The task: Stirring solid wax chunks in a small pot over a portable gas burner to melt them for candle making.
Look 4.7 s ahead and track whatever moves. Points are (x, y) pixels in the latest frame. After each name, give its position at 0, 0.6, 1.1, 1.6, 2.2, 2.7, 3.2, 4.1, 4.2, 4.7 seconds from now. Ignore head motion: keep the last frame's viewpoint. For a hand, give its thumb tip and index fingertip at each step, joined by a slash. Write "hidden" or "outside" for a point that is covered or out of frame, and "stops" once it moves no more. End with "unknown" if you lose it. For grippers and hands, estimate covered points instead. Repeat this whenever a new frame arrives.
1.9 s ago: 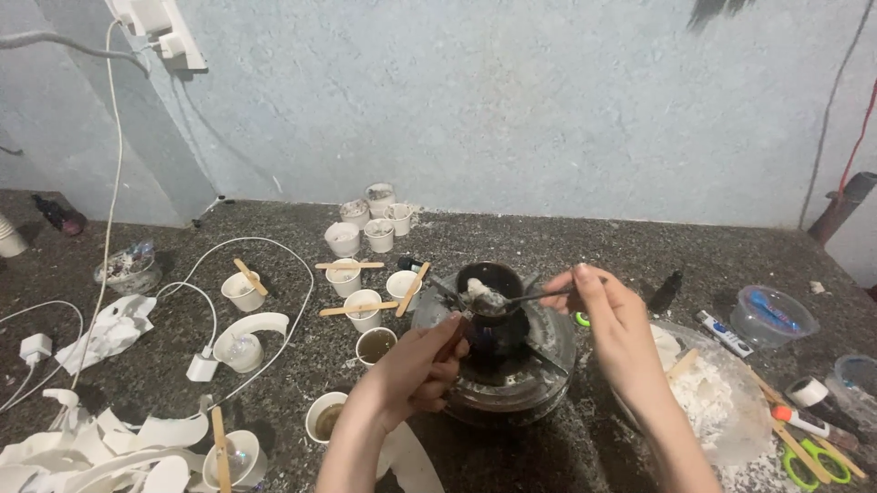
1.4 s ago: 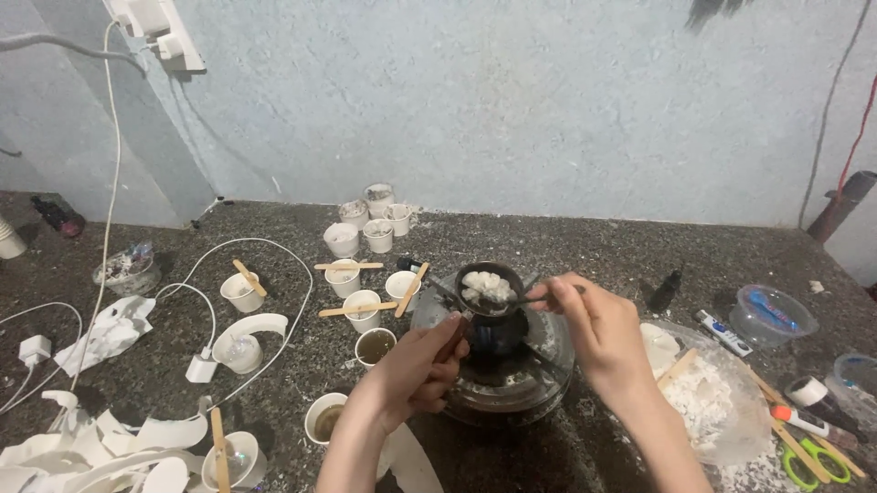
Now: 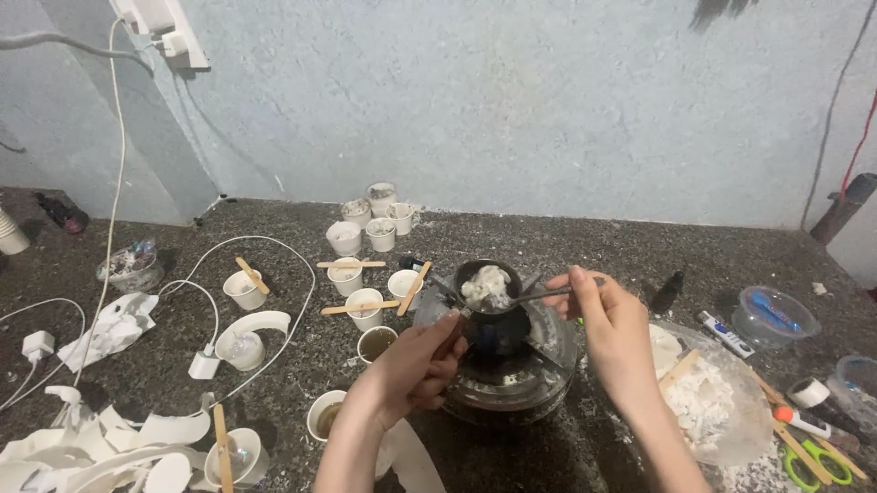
right hand: (576, 273)/(549, 287) (567, 291)/(544, 288) (581, 273)/(548, 287) (572, 276)/(547, 287) (579, 274)/(550, 287) (586, 270)/(553, 285) (577, 275)/(547, 281) (592, 268)/(556, 282) (588, 269)/(551, 282) (577, 272)/(547, 285)

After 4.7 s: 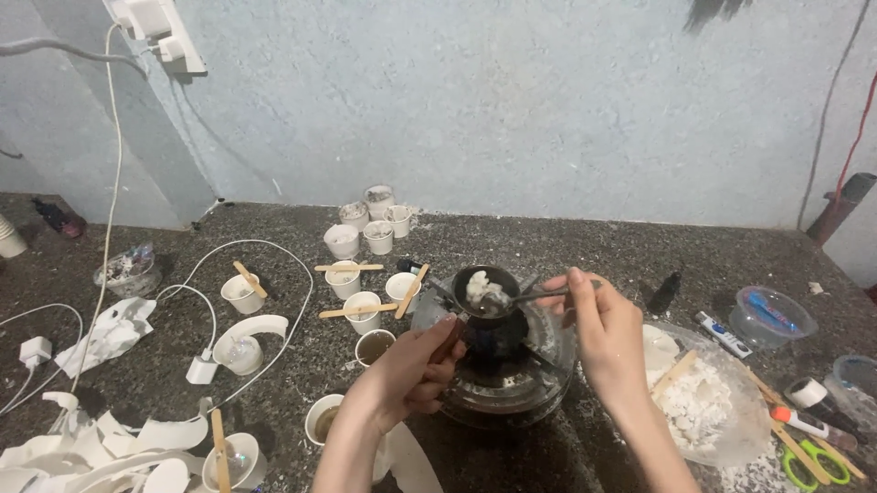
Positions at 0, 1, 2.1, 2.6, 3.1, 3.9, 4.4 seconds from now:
metal spoon: (528, 296) (527, 291) (530, 289) (520, 294) (498, 304) (497, 298) (501, 306)
right hand: (574, 274)/(544, 287) (583, 270)/(549, 284) (584, 269)/(552, 282) (560, 278)/(534, 288) (528, 300)/(514, 298) stops

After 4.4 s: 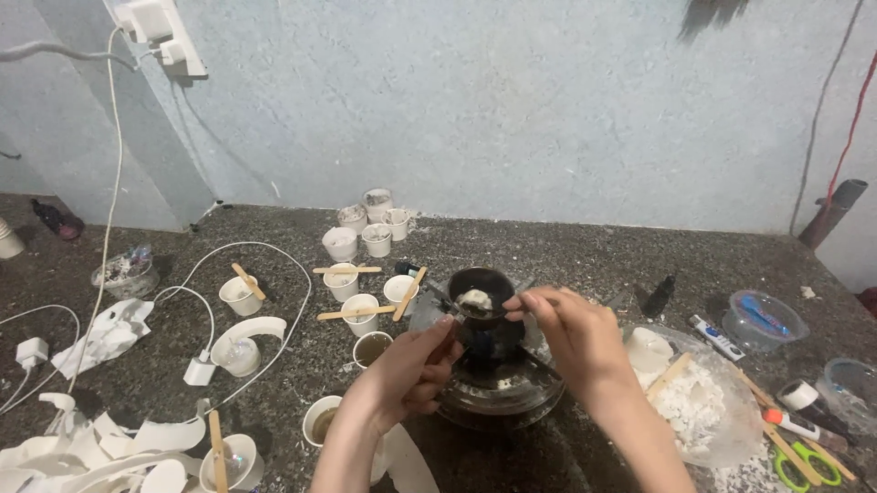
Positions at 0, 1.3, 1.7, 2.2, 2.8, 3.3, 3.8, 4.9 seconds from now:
metal spoon: (499, 308) (522, 289) (493, 305) (489, 317) (519, 296) (533, 286) (510, 306) (509, 304)
right hand: (531, 301)/(512, 304) (564, 281)/(537, 285) (529, 308)/(514, 302) (510, 320)/(498, 318) (556, 283)/(534, 289) (577, 274)/(552, 283) (528, 314)/(526, 312) (528, 314)/(519, 303)

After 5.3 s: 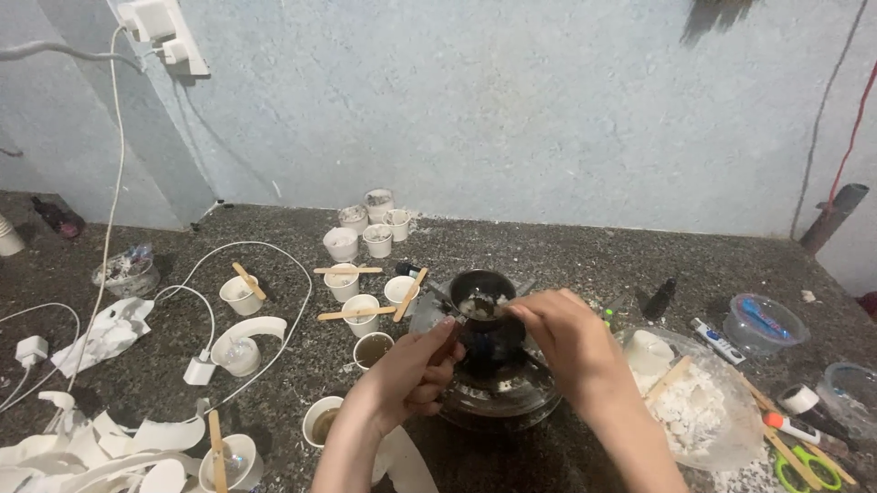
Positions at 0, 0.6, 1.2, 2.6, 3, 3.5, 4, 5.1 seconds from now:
metal spoon: (499, 307) (514, 308) (525, 293) (517, 296) (514, 288) (525, 282) (527, 280) (524, 312)
right hand: (518, 315)/(508, 315) (537, 301)/(524, 302) (560, 286)/(539, 290) (558, 290)/(538, 287) (568, 292)/(546, 290) (579, 289)/(558, 283) (584, 279)/(561, 280) (554, 294)/(541, 304)

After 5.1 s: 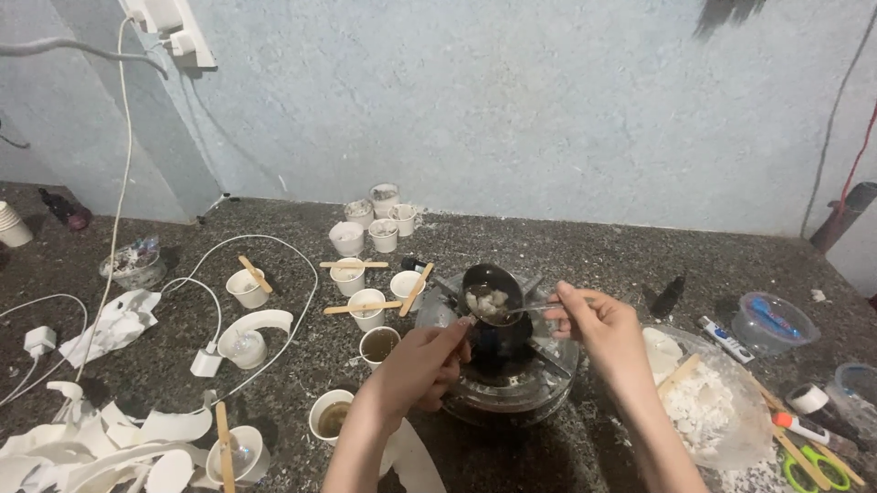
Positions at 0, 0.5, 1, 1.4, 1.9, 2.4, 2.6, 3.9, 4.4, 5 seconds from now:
metal spoon: (530, 308) (531, 297) (525, 290) (516, 306) (526, 298) (515, 304) (522, 296) (514, 300) (519, 309) (520, 309)
right hand: (561, 290)/(547, 301) (564, 296)/(552, 286) (556, 295)/(540, 284) (542, 300)/(526, 298) (558, 291)/(538, 292) (539, 298)/(523, 295) (555, 292)/(536, 290) (543, 308)/(529, 298) (550, 302)/(532, 302) (550, 297)/(533, 300)

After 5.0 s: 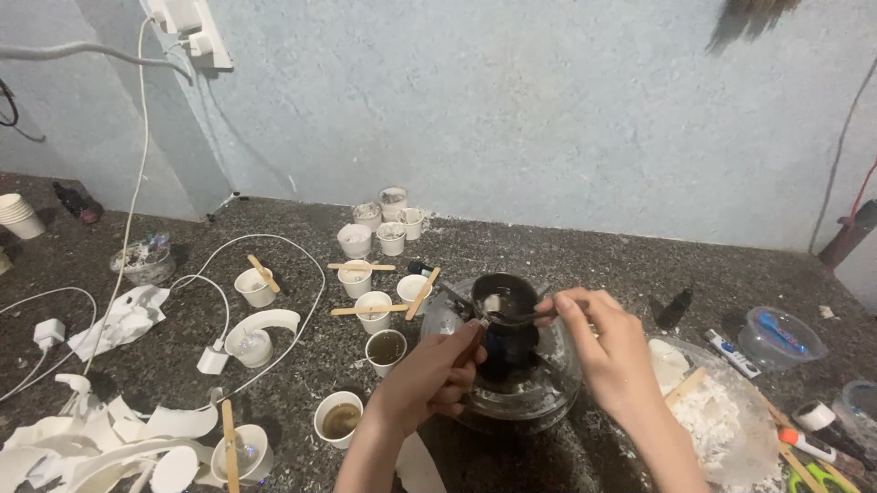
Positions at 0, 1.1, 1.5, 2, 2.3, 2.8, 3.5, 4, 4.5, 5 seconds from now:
metal spoon: (528, 316) (541, 308) (525, 306) (516, 312) (536, 306) (525, 302) (516, 303) (513, 316) (533, 299) (516, 316)
right hand: (559, 306)/(541, 308) (570, 302)/(550, 303) (549, 309)/(537, 301) (543, 307)/(528, 306) (563, 305)/(552, 302) (550, 309)/(539, 298) (540, 311)/(530, 303) (541, 308)/(523, 313) (562, 303)/(549, 293) (546, 304)/(522, 315)

